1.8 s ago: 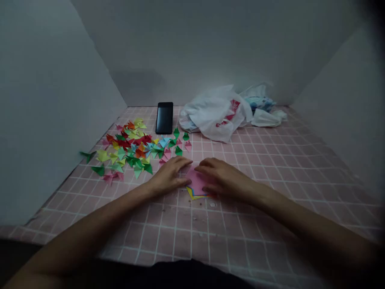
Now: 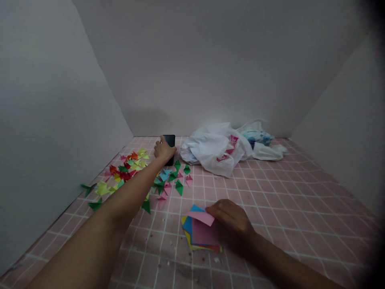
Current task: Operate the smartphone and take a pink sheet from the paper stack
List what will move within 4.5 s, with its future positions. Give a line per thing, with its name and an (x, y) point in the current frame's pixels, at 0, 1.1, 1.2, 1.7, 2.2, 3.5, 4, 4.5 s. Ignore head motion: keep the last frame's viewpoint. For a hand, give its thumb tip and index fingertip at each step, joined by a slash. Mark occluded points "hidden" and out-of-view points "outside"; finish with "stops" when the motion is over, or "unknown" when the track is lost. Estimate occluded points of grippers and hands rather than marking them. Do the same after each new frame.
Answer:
pink paper sheet: (203, 218) (202, 213) (203, 213) (203, 213) (204, 211) (205, 211) (205, 211) (208, 206)
right hand: (214, 216)/(206, 213) (215, 212)/(206, 210) (215, 212)/(206, 210) (215, 211)/(207, 210) (216, 209)/(206, 209) (216, 209)/(207, 207) (215, 209)/(207, 208) (218, 206)/(210, 204)

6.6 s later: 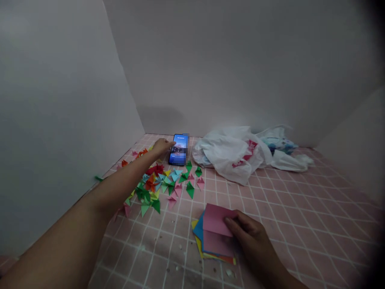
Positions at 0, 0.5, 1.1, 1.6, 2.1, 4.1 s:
pink paper sheet: (220, 220) (220, 220) (220, 220) (223, 223) (216, 234) (185, 281)
left hand: (174, 141)/(172, 141) (170, 141)/(171, 143) (185, 186)/(189, 186) (206, 228)/(212, 223) (211, 235)/(206, 240) unknown
right hand: (223, 217)/(226, 229) (223, 217)/(224, 229) (223, 218)/(226, 230) (227, 222)/(224, 227) (223, 231)/(219, 235) (196, 280)/(182, 267)

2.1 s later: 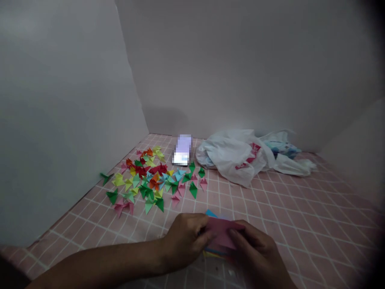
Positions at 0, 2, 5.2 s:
pink paper sheet: (221, 233) (193, 273) (234, 197)
right hand: (228, 230)/(223, 234) (204, 273)/(191, 260) (234, 199)/(236, 209)

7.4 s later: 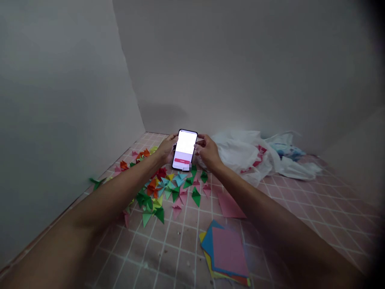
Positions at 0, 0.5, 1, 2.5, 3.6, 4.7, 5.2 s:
black smartphone: (185, 150) (185, 150) (185, 150) (186, 151) (185, 150) (188, 147) (200, 184)
left hand: (182, 138)/(183, 136) (183, 137)/(183, 136) (183, 137)/(183, 136) (181, 136)/(183, 136) (179, 135)/(181, 137) (185, 131)/(185, 133) (193, 159)/(197, 158)
right hand: (195, 146)/(195, 137) (196, 145)/(195, 137) (195, 144)/(195, 138) (195, 140)/(193, 140) (190, 154)/(190, 147) (199, 139)/(195, 141) (216, 172)/(210, 175)

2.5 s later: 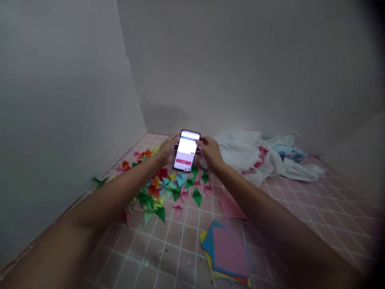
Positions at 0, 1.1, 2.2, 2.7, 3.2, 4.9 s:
black smartphone: (187, 151) (186, 150) (189, 148) (201, 184) (201, 192) (180, 148)
left hand: (183, 136)/(185, 137) (181, 136)/(182, 137) (187, 132)/(187, 133) (194, 159)/(199, 158) (193, 167)/(196, 165) (179, 133)/(180, 135)
right hand: (196, 141)/(195, 141) (191, 154)/(191, 147) (200, 139)/(196, 141) (217, 172)/(211, 175) (217, 180)/(210, 180) (250, 203)/(244, 197)

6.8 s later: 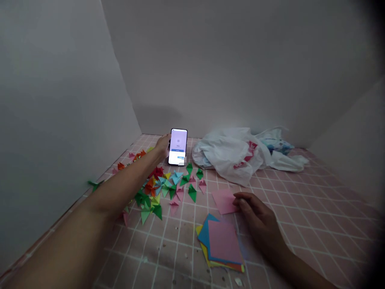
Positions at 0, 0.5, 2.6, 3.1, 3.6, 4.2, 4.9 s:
black smartphone: (178, 147) (178, 147) (178, 150) (178, 150) (179, 146) (202, 182) (204, 185)
left hand: (178, 135)/(177, 136) (178, 135)/(176, 136) (174, 143)/(175, 144) (176, 142)/(178, 144) (175, 141)/(175, 140) (194, 173)/(192, 172) (195, 177)/(194, 174)
right hand: (239, 200)/(235, 197) (239, 200)/(235, 198) (239, 197)/(234, 198) (241, 197)/(234, 198) (241, 199)/(236, 195) (221, 177)/(213, 173) (221, 179)/(215, 176)

